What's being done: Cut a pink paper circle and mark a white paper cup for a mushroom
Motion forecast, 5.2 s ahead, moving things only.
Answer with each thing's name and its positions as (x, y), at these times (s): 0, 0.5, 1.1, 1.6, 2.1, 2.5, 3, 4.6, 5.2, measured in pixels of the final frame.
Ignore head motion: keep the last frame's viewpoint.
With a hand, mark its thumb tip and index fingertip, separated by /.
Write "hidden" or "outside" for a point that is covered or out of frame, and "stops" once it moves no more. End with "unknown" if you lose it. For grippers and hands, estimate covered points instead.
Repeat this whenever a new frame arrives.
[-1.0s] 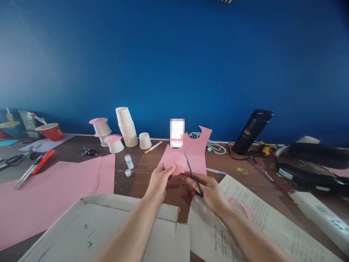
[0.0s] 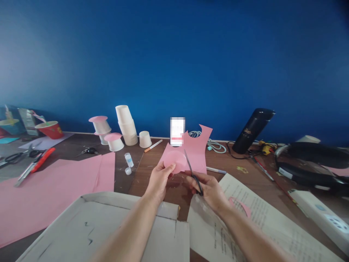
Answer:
pink paper circle: (176, 162) (175, 162) (174, 161) (174, 161) (173, 161) (174, 161) (168, 159) (169, 162) (171, 163)
black-handled scissors: (193, 174) (192, 174) (192, 175) (192, 175) (192, 175) (191, 175) (192, 174) (186, 178) (186, 178)
right hand: (188, 176)/(183, 173) (188, 176)/(184, 173) (187, 177)/(184, 173) (186, 178)/(183, 173) (186, 178)/(183, 174) (186, 177)/(183, 174) (186, 176)/(184, 174) (182, 182)/(177, 175) (182, 181)/(178, 175)

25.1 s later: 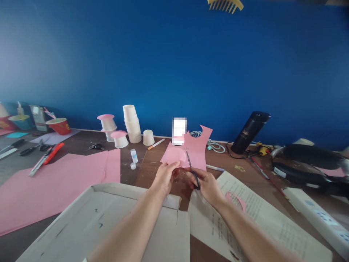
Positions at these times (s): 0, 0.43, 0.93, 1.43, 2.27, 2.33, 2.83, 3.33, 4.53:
pink paper circle: (176, 156) (175, 157) (176, 157) (176, 157) (177, 155) (177, 155) (187, 162) (187, 169) (171, 160)
black-handled scissors: (192, 170) (191, 171) (191, 171) (191, 171) (191, 170) (191, 170) (205, 165) (202, 166) (189, 173)
left hand: (180, 162)/(177, 161) (180, 161)/(177, 162) (181, 162)/(178, 162) (181, 162)/(178, 163) (181, 161)/(177, 161) (181, 161)/(177, 161) (187, 164)/(187, 164) (189, 164)/(190, 161) (174, 155)/(175, 152)
right hand: (188, 173)/(183, 170) (186, 174)/(183, 172) (186, 175)/(183, 171) (185, 176)/(183, 172) (186, 173)/(183, 171) (186, 172)/(184, 170) (199, 164)/(199, 157) (194, 171)/(198, 158) (187, 178)/(182, 172)

